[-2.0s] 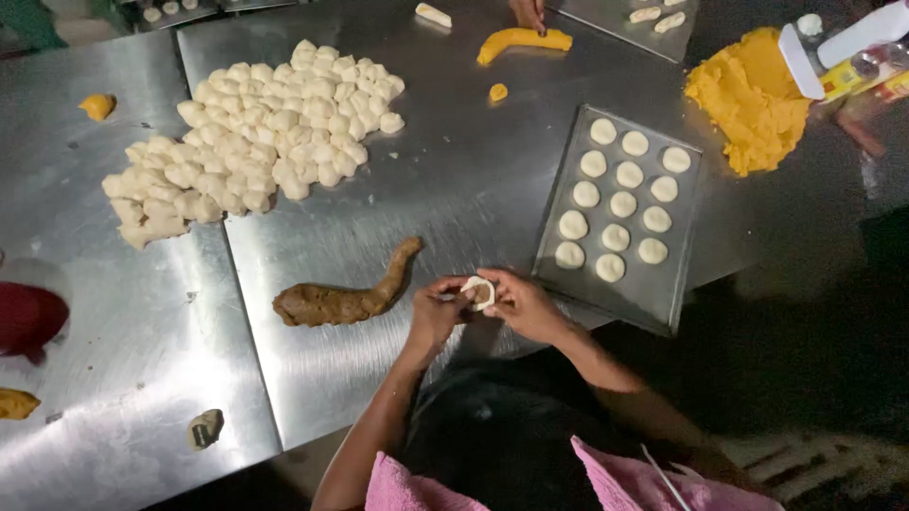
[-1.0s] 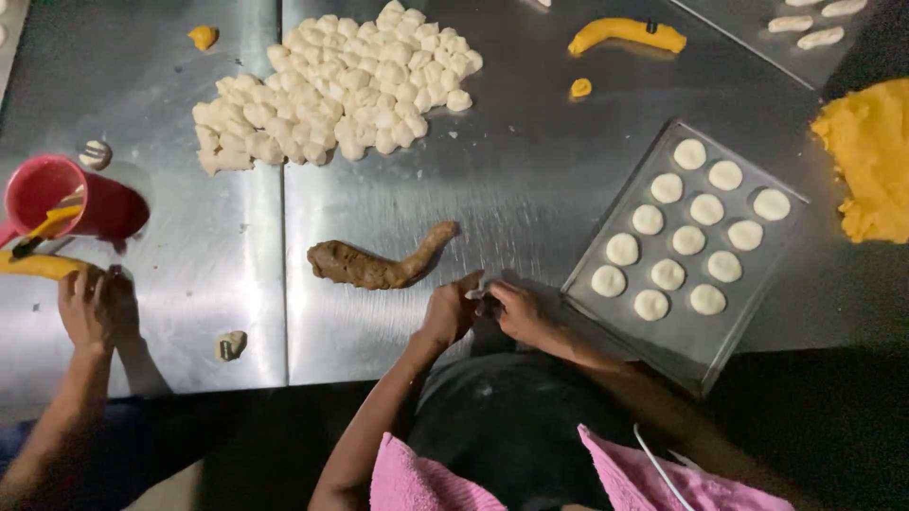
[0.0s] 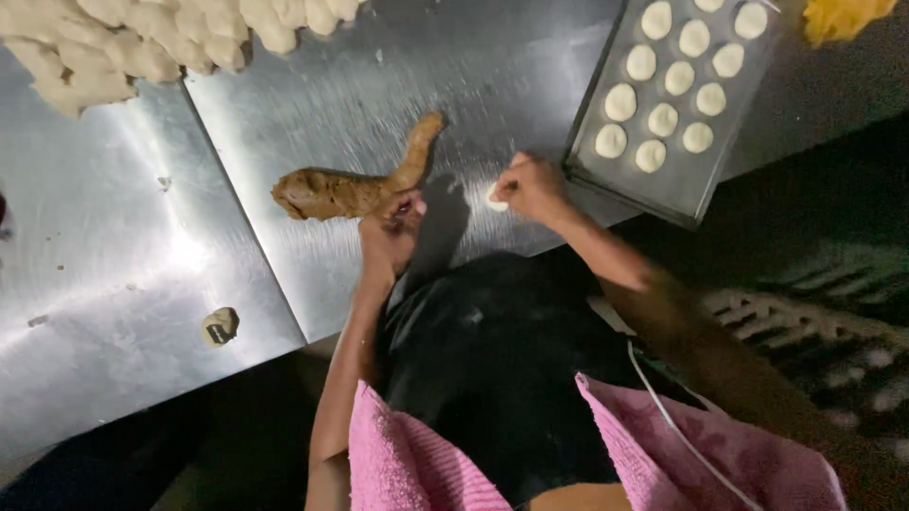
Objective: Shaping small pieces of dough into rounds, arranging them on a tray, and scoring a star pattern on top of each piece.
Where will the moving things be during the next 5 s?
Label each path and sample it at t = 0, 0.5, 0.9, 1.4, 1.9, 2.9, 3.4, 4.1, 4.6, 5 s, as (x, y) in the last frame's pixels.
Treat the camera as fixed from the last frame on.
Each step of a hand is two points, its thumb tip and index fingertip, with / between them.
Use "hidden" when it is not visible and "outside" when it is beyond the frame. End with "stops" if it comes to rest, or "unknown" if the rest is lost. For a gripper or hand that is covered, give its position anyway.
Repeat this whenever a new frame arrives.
metal baking tray: (673, 97) (673, 97) (673, 97) (673, 97) (682, 101) (651, 89) (613, 99) (543, 93) (560, 78) (531, 100)
white dough round: (497, 199) (511, 201) (494, 195) (661, 193) (654, 188) (646, 195) (621, 197) (528, 192) (532, 172) (500, 189)
white dough round: (751, 20) (751, 20) hidden hidden hidden hidden (770, 21) (691, 40) (717, 41) (675, 65)
white dough round: hidden hidden hidden hidden hidden hidden outside (630, 2) outside (629, 18)
white dough round: (656, 20) (656, 20) (664, 19) (673, 18) (680, 17) (647, 17) (603, 34) (545, 14) outside (549, 14)
white dough round: (693, 38) (693, 38) (735, 36) (769, 34) (791, 32) (730, 30) (667, 47) (597, 44) (620, 32) (583, 55)
left hand: (420, 207)/(416, 196) (407, 208)/(403, 198) (405, 209)/(405, 197) (449, 187)/(446, 182) (545, 152)/(547, 140) (505, 151)/(492, 160) (495, 159)/(485, 161) (425, 131)/(420, 124) (464, 164)/(469, 166) (431, 181)/(436, 188)
right hand: (498, 194)/(497, 189) (484, 155)/(503, 110) (503, 200)/(501, 185) (648, 199)/(655, 193) (648, 192)/(667, 179) (667, 198)/(680, 199) (629, 202)/(629, 202) (543, 209)/(552, 212) (673, 83)/(697, 71) (651, 63)/(682, 68)

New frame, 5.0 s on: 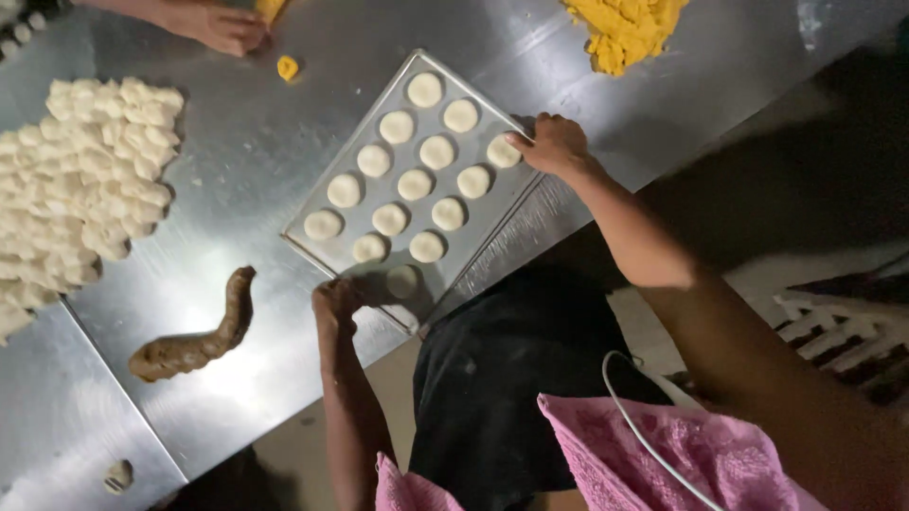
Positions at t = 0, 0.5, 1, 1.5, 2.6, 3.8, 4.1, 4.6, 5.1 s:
metal baking tray: (415, 192) (413, 195) (401, 189) (395, 205) stops
white dough round: (402, 281) (390, 288) (380, 279) (375, 293) stops
white dough round: (504, 150) (508, 176) (503, 180) stops
white dough round: (460, 115) (472, 130) (464, 125) (459, 140) stops
white dough round: (436, 152) (441, 164) (432, 159) (425, 174) stops
left hand: (347, 283)/(355, 287) (333, 276)/(337, 279) (324, 283)/(324, 278) (356, 241)/(307, 221) (399, 205)/(340, 170) (410, 267)/(359, 238) (403, 269)/(361, 238) (429, 292)/(370, 267) (446, 292)/(400, 253)
right hand: (507, 136)/(542, 129) (520, 161)/(554, 167) (472, 141)/(495, 98) (445, 154)/(459, 96) (398, 189)/(391, 128) (388, 265)/(368, 219) (392, 260)/(368, 220) (405, 254)/(390, 217) (435, 269)/(415, 228)

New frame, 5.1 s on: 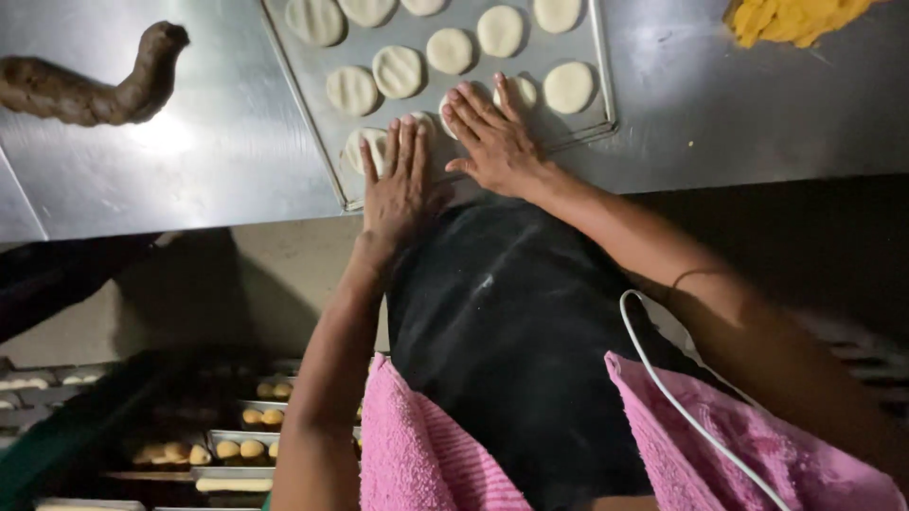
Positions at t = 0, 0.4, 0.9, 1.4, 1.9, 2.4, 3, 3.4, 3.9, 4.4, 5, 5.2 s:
white dough round: (568, 87) (568, 87) (568, 87) (568, 87) (568, 87) (568, 87) (568, 87) (568, 87) (568, 87) (568, 87) (542, 93) (544, 92)
small razor blade: outside outside outside outside outside outside outside outside hidden hidden hidden (400, 121)
left hand: (447, 195)/(416, 125) (477, 192)/(431, 119) (484, 176)/(436, 105) (500, 102)/(466, 25) (551, 104)/(524, 21) (498, 97)/(499, 49) (260, 194)/(250, 181) outside outside outside (359, 133)/(354, 115) (398, 129)/(390, 96)
right hand: (448, 163)/(446, 102) (470, 138)/(476, 91) (495, 150)/(498, 89) (520, 149)/(534, 93) (545, 140)/(563, 89) (550, 76)/(539, 18) (523, 96)/(548, 42) (486, 114)/(501, 79) (501, 137)/(510, 109) (574, 92)/(590, 70) (540, 105)/(554, 75) (541, 97)/(557, 74)

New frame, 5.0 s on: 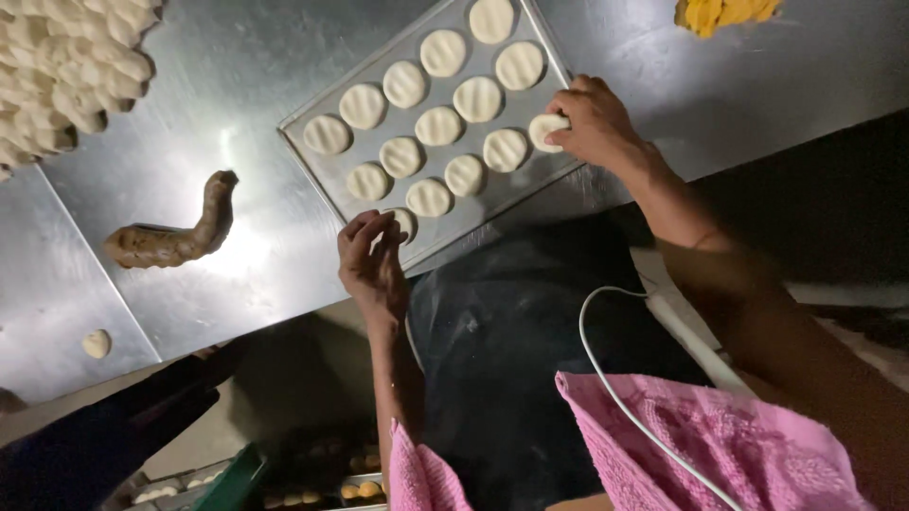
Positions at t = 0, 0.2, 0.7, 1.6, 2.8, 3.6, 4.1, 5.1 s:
white dough round: (548, 132) (546, 135) (589, 117) (595, 107) (612, 91) (598, 76) (605, 134) (605, 134)
white dough round: (520, 65) (520, 65) (520, 65) (520, 65) (520, 65) (520, 65) (496, 78) (534, 120)
small razor blade: hidden (420, 207) (528, 174) hidden (551, 146) (479, 157) (443, 162) hidden
left hand: (390, 227)/(384, 214) (418, 216)/(406, 192) (530, 176)/(537, 161) (516, 180)/(515, 168) (542, 158)/(550, 148) (491, 191)/(498, 173) (446, 181)/(441, 174) (516, 179)/(520, 169)
right hand: (549, 143)/(556, 113) (544, 140)/(553, 117) (566, 136)/(570, 89) (560, 126)/(586, 77) (565, 113)/(596, 82) (560, 93)/(588, 63) (507, 105)/(510, 68) (543, 126)/(567, 87)

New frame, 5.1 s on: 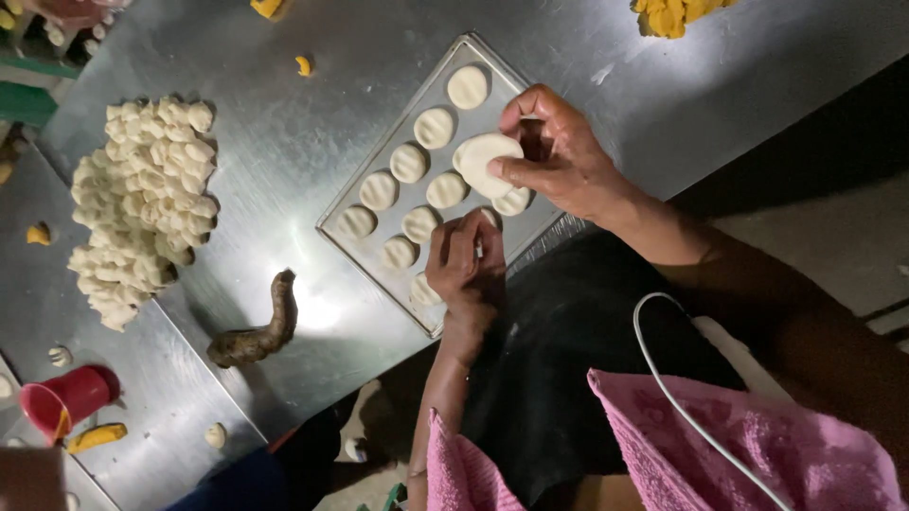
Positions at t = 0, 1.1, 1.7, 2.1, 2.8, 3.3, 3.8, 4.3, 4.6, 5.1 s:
white dough round: (489, 163) (486, 154) (486, 144) (496, 128) hidden hidden hidden hidden hidden hidden
white dough round: (467, 87) (467, 87) (467, 87) (467, 87) (478, 126) (554, 159) (547, 166) (553, 167) (546, 170) (489, 194)
small razor blade: hidden hidden (479, 199) (436, 221) (461, 217) (500, 195) (494, 187) (490, 192) (491, 187) (491, 179)
left hand: (487, 219)/(481, 213) (478, 211)/(473, 206) (485, 205)/(479, 197) (442, 237)/(432, 233) (465, 229)/(457, 225) (503, 203)/(498, 197) (495, 206)/(493, 200) (494, 208)/(491, 203) (494, 202)/(490, 199) (491, 199)/(486, 193)
right hand: (492, 169)/(502, 131) (493, 165)/(498, 126) (496, 146)/(511, 113) (504, 132)/(494, 110) (478, 129)/(477, 96) (509, 163)/(517, 135) (504, 170)/(516, 135) (504, 165)/(521, 134) (504, 161)/(520, 128) (501, 154)/(517, 128)

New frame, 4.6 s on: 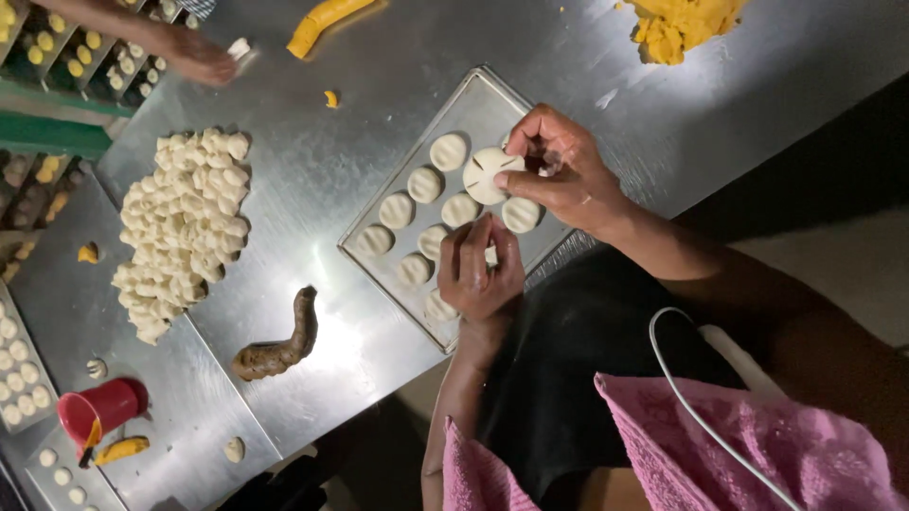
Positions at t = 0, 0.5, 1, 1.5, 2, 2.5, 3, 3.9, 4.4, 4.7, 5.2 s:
white dough round: (493, 175) (465, 181) (461, 146) (459, 132) stops
white dough round: (449, 152) (449, 152) (449, 152) (450, 165) (473, 185) (462, 182) (463, 183) (464, 180) (457, 154) (443, 156) (445, 164)
small razor blade: (488, 205) (488, 198) (438, 258) (429, 264) (463, 231) (454, 231) (454, 227) (454, 220) (433, 252) (413, 269) (431, 260)
left hand: (491, 219)/(486, 216) (489, 217)/(483, 210) (449, 271)/(436, 265) (437, 281)/(428, 275) (468, 242)/(461, 238) (461, 240)/(454, 233) (459, 238)/(448, 231) (459, 230)/(450, 224) (446, 261)/(434, 256) (429, 285)/(415, 279) (444, 274)/(434, 267)
right hand: (500, 181)/(513, 151) (497, 175)/(510, 151) (470, 146)/(465, 130) (458, 168)/(452, 153) (483, 192)/(484, 165) (464, 195)/(459, 154) (467, 192)/(471, 155) (469, 183)/(477, 154) (461, 150)/(465, 122) (447, 154)/(434, 140) (490, 196)/(484, 186)

